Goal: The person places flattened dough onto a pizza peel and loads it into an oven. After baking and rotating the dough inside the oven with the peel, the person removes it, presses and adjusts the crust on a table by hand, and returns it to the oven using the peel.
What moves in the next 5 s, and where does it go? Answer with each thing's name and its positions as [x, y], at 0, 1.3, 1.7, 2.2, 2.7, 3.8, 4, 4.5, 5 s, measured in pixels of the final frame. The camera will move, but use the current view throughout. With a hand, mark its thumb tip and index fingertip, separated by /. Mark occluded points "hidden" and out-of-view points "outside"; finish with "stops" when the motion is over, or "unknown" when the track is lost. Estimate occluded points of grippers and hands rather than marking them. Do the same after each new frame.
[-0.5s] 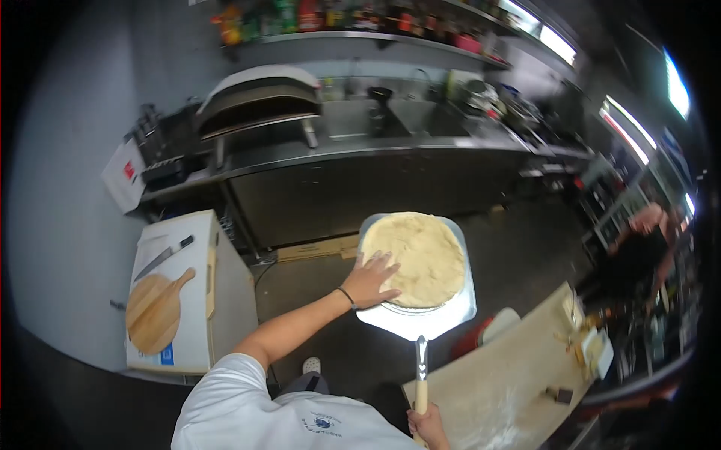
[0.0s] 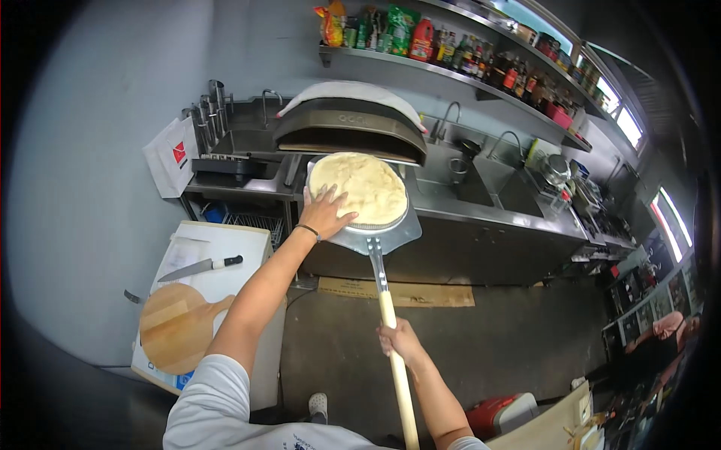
metal pizza peel with wooden handle: [374, 245] [343, 399] [337, 394] [352, 315] [356, 222] [333, 179] [326, 177] [341, 203] [332, 356]
round flattened pizza dough: [358, 188] [352, 129] stops
left hand: [353, 216]/[343, 195] [270, 330]/[265, 320] stops
right hand: [379, 330]/[382, 332] [351, 434]/[354, 434] [348, 436]/[350, 438] [358, 408]/[360, 406] [359, 313]/[360, 315] [327, 229]/[330, 230] [318, 214]/[318, 217] [354, 284]/[353, 285] [340, 415]/[344, 415]

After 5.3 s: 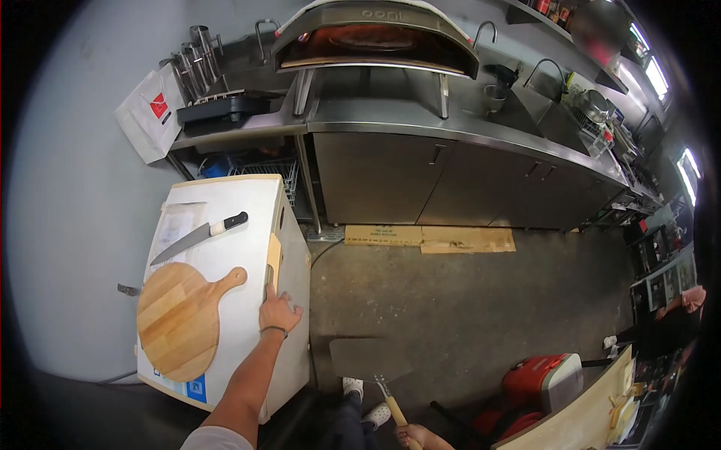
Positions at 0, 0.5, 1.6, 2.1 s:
metal pizza peel with wooden handle: [380, 381] [382, 371] [397, 319] [430, 163]
right hand: [392, 430]/[397, 431] [389, 422]/[394, 423] [411, 418]/[413, 414] [447, 339]/[453, 336]

